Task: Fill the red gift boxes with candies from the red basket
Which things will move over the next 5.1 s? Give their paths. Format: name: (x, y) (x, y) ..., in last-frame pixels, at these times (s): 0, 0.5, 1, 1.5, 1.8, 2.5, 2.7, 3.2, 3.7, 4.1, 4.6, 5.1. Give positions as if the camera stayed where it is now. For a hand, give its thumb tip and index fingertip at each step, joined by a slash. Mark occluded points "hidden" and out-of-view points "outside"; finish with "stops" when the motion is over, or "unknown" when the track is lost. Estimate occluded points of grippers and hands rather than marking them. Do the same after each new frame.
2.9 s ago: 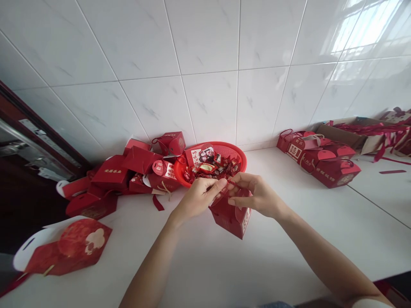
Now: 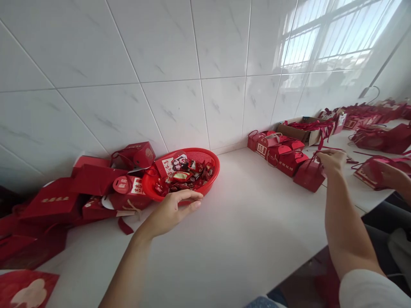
red gift box with cream label: (310, 175) (295, 172) stops
red gift box with gold emblem and red cords: (95, 181) (95, 181) (95, 181) (90, 172) (121, 190) (198, 227) (197, 237) (197, 232) (201, 232) stops
left hand: (202, 202)/(204, 199) (170, 226)/(174, 220) (71, 200)/(66, 197) (107, 172)/(60, 161) (109, 207)/(83, 180) (180, 223)/(186, 210) (192, 218)/(193, 211) (189, 230)/(193, 212) (188, 251)/(205, 218) (189, 250)/(205, 212) (195, 228)/(190, 206) (194, 240)/(189, 218)

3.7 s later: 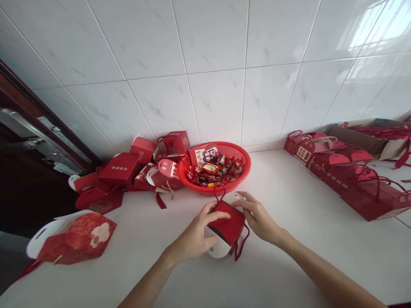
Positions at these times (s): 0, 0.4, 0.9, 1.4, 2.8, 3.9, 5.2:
red gift box with gold emblem and red cords: (226, 228) (229, 225) (227, 225) (227, 226) (221, 213) stops
left hand: (210, 241)/(230, 214) (212, 240)/(231, 208) (220, 222)/(217, 199) (217, 232)/(214, 209) unknown
right hand: (243, 208)/(229, 209) (242, 208)/(234, 211) (242, 221)/(233, 207) (245, 230)/(230, 196) (221, 160)/(220, 159) (222, 153)/(222, 157) (221, 158)/(223, 158)

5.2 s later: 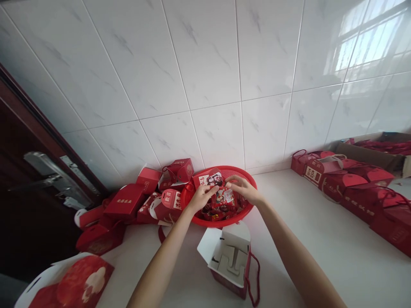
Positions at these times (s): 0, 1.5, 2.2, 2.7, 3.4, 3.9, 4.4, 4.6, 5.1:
bunch of red wrapped candies: (226, 196) (232, 183) (231, 184) (233, 183) (237, 181) (236, 180) (235, 181) (234, 182) (232, 183)
red and white candy packet: hidden (218, 180) (217, 178) (213, 176) (222, 177) (225, 174) stops
left hand: (219, 186)/(214, 197) (212, 184)/(211, 173) (209, 179)/(208, 172) (209, 178)/(209, 176) (218, 177)/(218, 176) (203, 197)/(204, 195) (202, 212)/(203, 209) (202, 207)/(209, 202) (213, 198)/(216, 187)
right hand: (226, 188)/(228, 186) (229, 181)/(227, 179) (229, 185)/(227, 183) (230, 178)/(229, 171) (234, 177)/(234, 173) (236, 177)/(236, 171) (233, 178)/(234, 174) (233, 179)/(232, 174) (230, 181)/(229, 178)

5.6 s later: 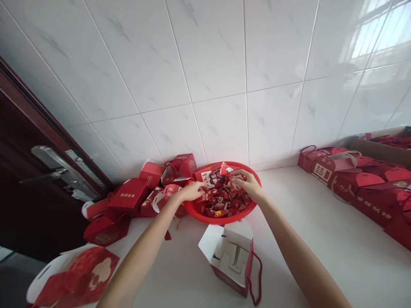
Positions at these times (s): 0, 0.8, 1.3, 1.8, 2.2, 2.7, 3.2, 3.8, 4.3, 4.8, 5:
red gift box with gold emblem and red cords: (231, 259) (231, 259) (231, 259) (231, 259) (231, 259) (231, 259) (231, 259) (232, 272) (231, 271) stops
bunch of red wrapped candies: (234, 180) (231, 181) (232, 180) (229, 178) (227, 184) (225, 203) (225, 232) (233, 253) (233, 259) (230, 261) (232, 268)
small handful of red wrapped candies: hidden (215, 185) (212, 196) (213, 183) (208, 195) (233, 274) (233, 274) hidden hidden hidden hidden
left hand: (205, 195)/(209, 193) (219, 191)/(221, 187) (211, 207)/(213, 203) (217, 185)/(217, 177) (209, 193)/(212, 179) (216, 235)/(226, 217) (220, 279)/(223, 284) (212, 293)/(226, 268) (211, 283)/(220, 259) (209, 275)/(218, 249) (209, 269)/(217, 250)
right hand: (232, 179)/(231, 176) (229, 177)/(233, 182) (230, 178)/(232, 180) (229, 177)/(233, 182) (226, 186)/(231, 189) (232, 218)/(223, 225) (224, 238)/(214, 229) (233, 256)/(231, 254) (239, 253)/(225, 255) (238, 256)/(236, 263) (242, 258)/(238, 263)

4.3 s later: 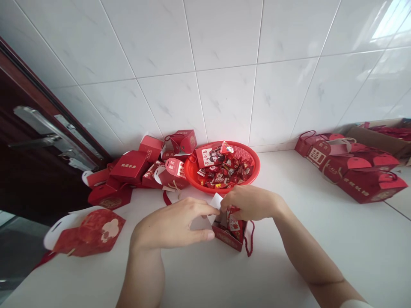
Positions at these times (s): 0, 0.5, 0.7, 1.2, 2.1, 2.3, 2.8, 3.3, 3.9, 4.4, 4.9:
red gift box with gold emblem and red cords: (229, 228) (228, 227) (226, 228) (231, 229) (234, 228) (234, 230) (235, 232) (250, 230) (251, 231) (252, 232) (261, 228)
left hand: (213, 235)/(220, 219) (211, 229)/(219, 211) (211, 225)/(218, 212) (219, 217)/(222, 216) (226, 221)/(220, 214) (229, 222)/(226, 213) (234, 225)/(232, 220) (240, 219)/(246, 214) (235, 198)/(241, 189) (255, 213)/(260, 186) (265, 216)/(260, 181)
right hand: (236, 215)/(224, 217) (236, 218)/(234, 223) (239, 219)/(235, 223) (249, 230)/(243, 228) (242, 223)/(235, 214) (242, 222)/(236, 213) (253, 230)/(245, 213) (261, 219)/(254, 206) (252, 220)/(246, 211) (251, 210)/(244, 188) (255, 197)/(254, 186)

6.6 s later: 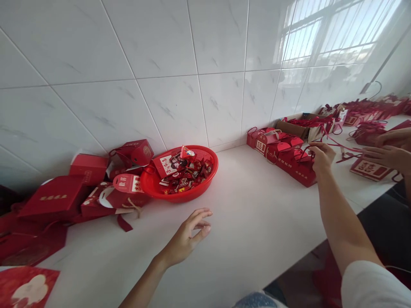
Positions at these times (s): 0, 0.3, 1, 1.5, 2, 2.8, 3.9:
red gift box with arched flaps and beige cords: (125, 192) (125, 192) (125, 192) (122, 199) (154, 223) (187, 233) (193, 233)
left hand: (208, 227)/(213, 215) (204, 228)/(209, 218) (105, 200)/(108, 188) (111, 205)/(114, 205) (136, 235)/(153, 246) (173, 243)/(174, 246) (173, 187)/(177, 185)

